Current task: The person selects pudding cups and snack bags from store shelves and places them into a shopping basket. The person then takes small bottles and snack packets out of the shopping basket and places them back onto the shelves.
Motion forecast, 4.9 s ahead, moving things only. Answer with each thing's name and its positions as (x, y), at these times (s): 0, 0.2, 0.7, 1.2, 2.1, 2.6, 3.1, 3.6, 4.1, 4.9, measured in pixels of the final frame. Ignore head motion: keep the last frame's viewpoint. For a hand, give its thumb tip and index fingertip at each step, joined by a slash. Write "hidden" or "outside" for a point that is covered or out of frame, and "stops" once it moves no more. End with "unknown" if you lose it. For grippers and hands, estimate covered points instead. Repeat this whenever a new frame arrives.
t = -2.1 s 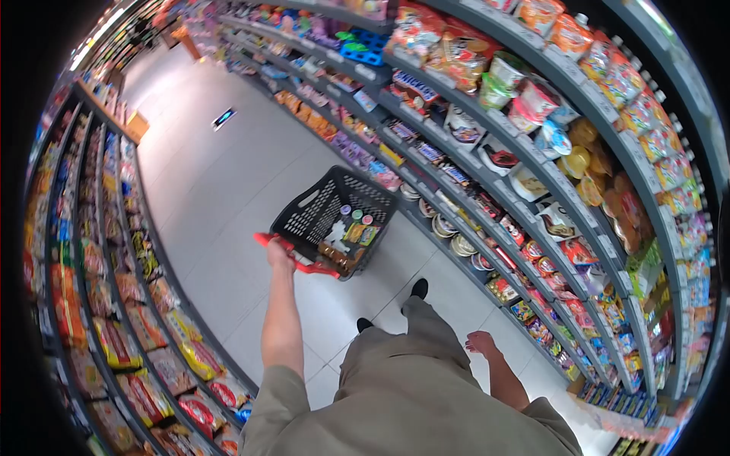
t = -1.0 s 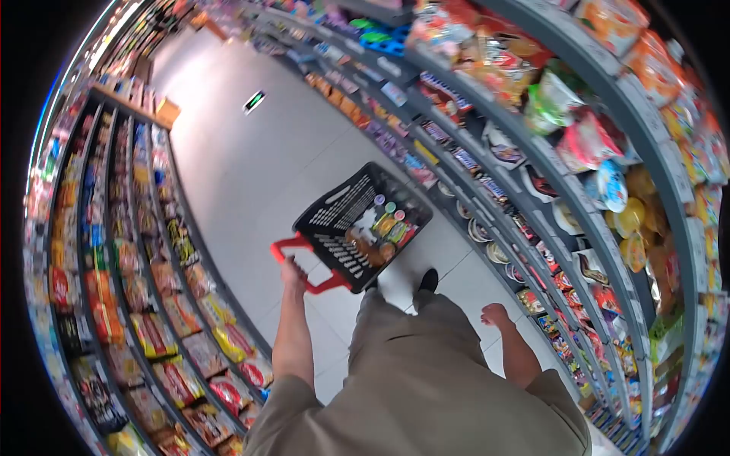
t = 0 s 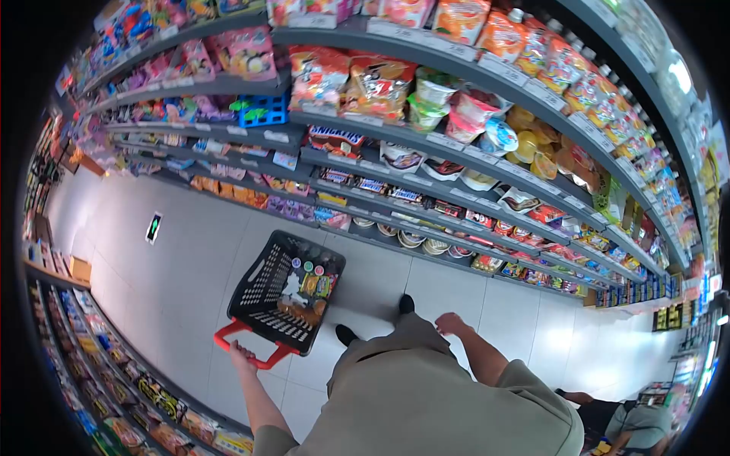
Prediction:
blue and white pudding cup: (498, 137) (498, 137) (498, 137) (498, 137) (499, 138) (507, 135) (472, 201) (415, 250) (410, 245) (404, 249)
left hand: (233, 339)/(238, 345) (236, 340)/(240, 346) (312, 330)/(305, 327) (335, 333)/(337, 335) (339, 334)/(340, 335) (356, 295)/(357, 300) (419, 229)/(427, 236) (409, 244)/(407, 231) (390, 236)/(414, 235) (382, 233)/(414, 223)
right hand: (438, 330)/(438, 328) (443, 327)/(444, 324) (454, 306)/(454, 306) (444, 275)/(442, 279) (510, 146)/(501, 152) (519, 146)/(512, 150) (500, 206)/(497, 221) (447, 252)/(450, 260) (423, 268)/(423, 214) (423, 277)/(424, 218)

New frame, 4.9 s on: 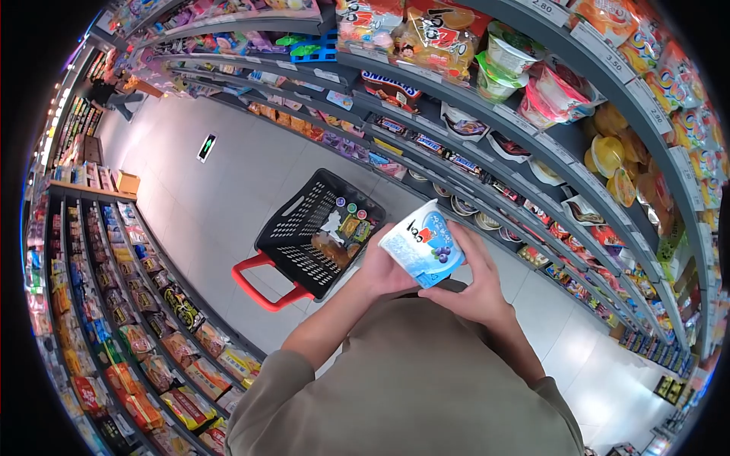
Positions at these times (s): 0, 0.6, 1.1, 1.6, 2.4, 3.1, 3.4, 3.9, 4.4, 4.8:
black shopping basket with red handle: (317, 234) (317, 234) (317, 234) (317, 234) (314, 240) (304, 243) (310, 238) (318, 232) stops
blue and white pudding cup: (424, 244) (432, 250) (438, 256) (387, 276) (327, 224) stops
left hand: (399, 222)/(442, 220) (409, 227)/(445, 232) (439, 257)/(435, 230) (376, 283)/(361, 260) (251, 280)/(246, 282) (253, 285)/(251, 293) (252, 281)/(253, 282) (253, 282)/(257, 283) (279, 296)/(277, 304) (357, 320)/(357, 323)
right hand: (427, 293)/(450, 223) (433, 295)/(460, 227) (445, 287)/(463, 228) (381, 309)/(358, 252) (315, 233)/(311, 207) (318, 233)/(318, 213) (320, 224)/(319, 207) (370, 236)/(376, 232) (429, 238)/(430, 232) (558, 147)/(566, 137)

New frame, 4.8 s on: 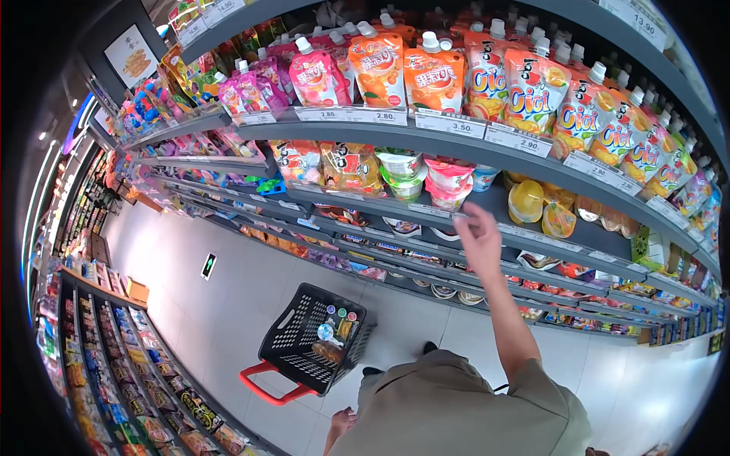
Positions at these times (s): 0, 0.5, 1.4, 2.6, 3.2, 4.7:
pink and white pudding cup: (449, 173) (452, 177) (455, 178) (323, 327) (322, 338) (301, 332)
left hand: (350, 409)/(352, 411) (341, 388)/(345, 391) (338, 389)/(340, 390) (313, 340)/(316, 319) (307, 334)/(334, 319) (253, 379)/(251, 382)
right hand: (455, 225)/(466, 210) (440, 191)/(481, 168) (431, 195)/(467, 179) (336, 350)/(333, 302) (340, 366)/(322, 314) (315, 336)/(304, 322)

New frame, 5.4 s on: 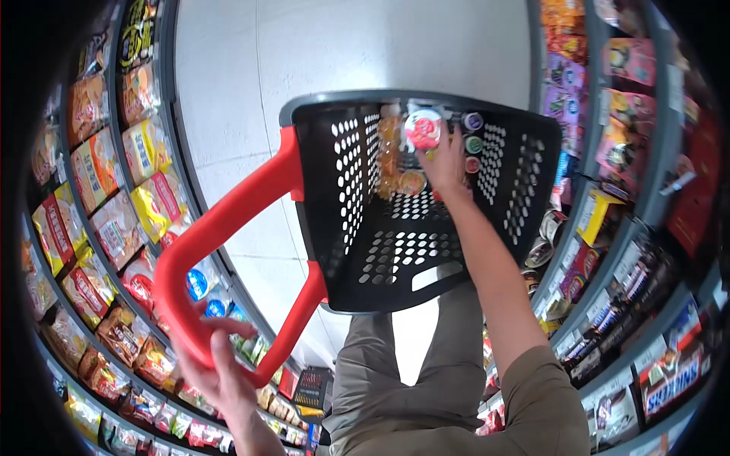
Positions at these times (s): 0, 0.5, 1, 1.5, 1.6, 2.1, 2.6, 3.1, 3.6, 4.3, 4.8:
black shopping basket with red handle: (413, 199) (462, 266) (466, 287) (466, 255) (462, 243) (429, 207) (404, 177) (411, 153) (418, 117) (433, 119) (407, 99)
pink and white pudding cup: (423, 130) (403, 62) stops
left hand: (215, 331)/(195, 301) (223, 352)/(228, 335) (247, 380)/(246, 387) (207, 353)/(204, 364) (195, 331)/(193, 346) (136, 286)/(146, 300) (149, 291)/(157, 309) (142, 296)/(159, 308) (121, 197)/(132, 227) (85, 263)/(127, 218) unknown
right hand: (422, 154)/(444, 122) (508, 347)/(521, 329) (468, 382)/(467, 378) (455, 398)/(455, 395) (454, 405)/(454, 400) (454, 402)/(449, 401) (461, 395)/(458, 392) (450, 392)/(446, 388) outside unknown

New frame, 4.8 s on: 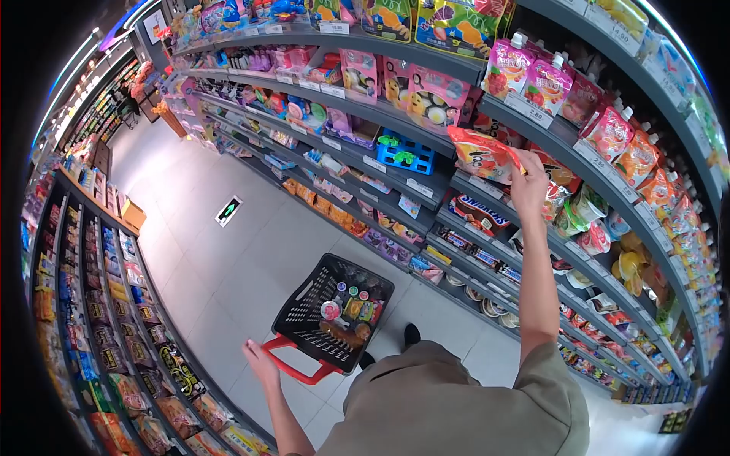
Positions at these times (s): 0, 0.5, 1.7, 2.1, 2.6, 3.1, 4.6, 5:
red and clear jelly snack bag: (485, 157) (403, 285) (476, 319) (468, 311) (447, 319) (437, 319) (348, 309) (345, 307)
left hand: (251, 343)/(251, 341) (336, 330)/(336, 281) (462, 333)/(463, 322) (451, 316)/(452, 311) (471, 315)/(492, 321) (452, 319)/(481, 325) (286, 356)/(269, 355) (286, 357)/(274, 362)
right hand: (511, 161)/(510, 151) (443, 257)/(439, 260) (504, 270)/(509, 284) (499, 270)/(505, 281) (485, 273)/(471, 272) (468, 284)/(458, 285) (348, 306)/(350, 308) (346, 310)/(348, 310)

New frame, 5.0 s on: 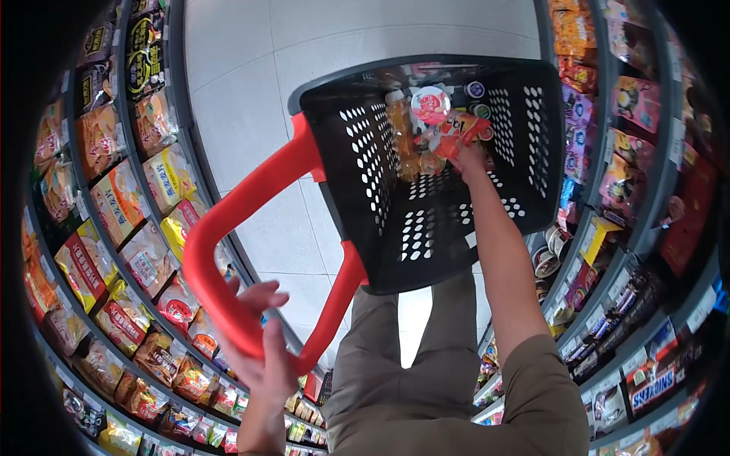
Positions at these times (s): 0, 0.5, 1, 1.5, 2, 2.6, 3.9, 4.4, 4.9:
black shopping basket with red handle: (424, 171) (478, 191) (514, 429) (513, 318) (531, 346) (460, 425) (463, 452) (449, 453) (462, 440)
red and clear jelly snack bag: (459, 132) (464, 152) stops
left hand: (272, 321)/(228, 280) (272, 324)/(240, 289) (235, 408)/(241, 399) (298, 374)/(291, 355) (405, 397)/(386, 372) (435, 421)/(402, 398) (457, 442)/(439, 430) (440, 446)/(426, 436) (451, 444)/(439, 436)
right hand: (456, 141)/(455, 139) (457, 183)/(454, 184) (512, 338)/(505, 334) (463, 379)/(460, 374) (477, 385)/(474, 381) (449, 393)/(446, 391) (465, 393)/(465, 390) (464, 417)/(463, 413) (459, 410)/(458, 409)

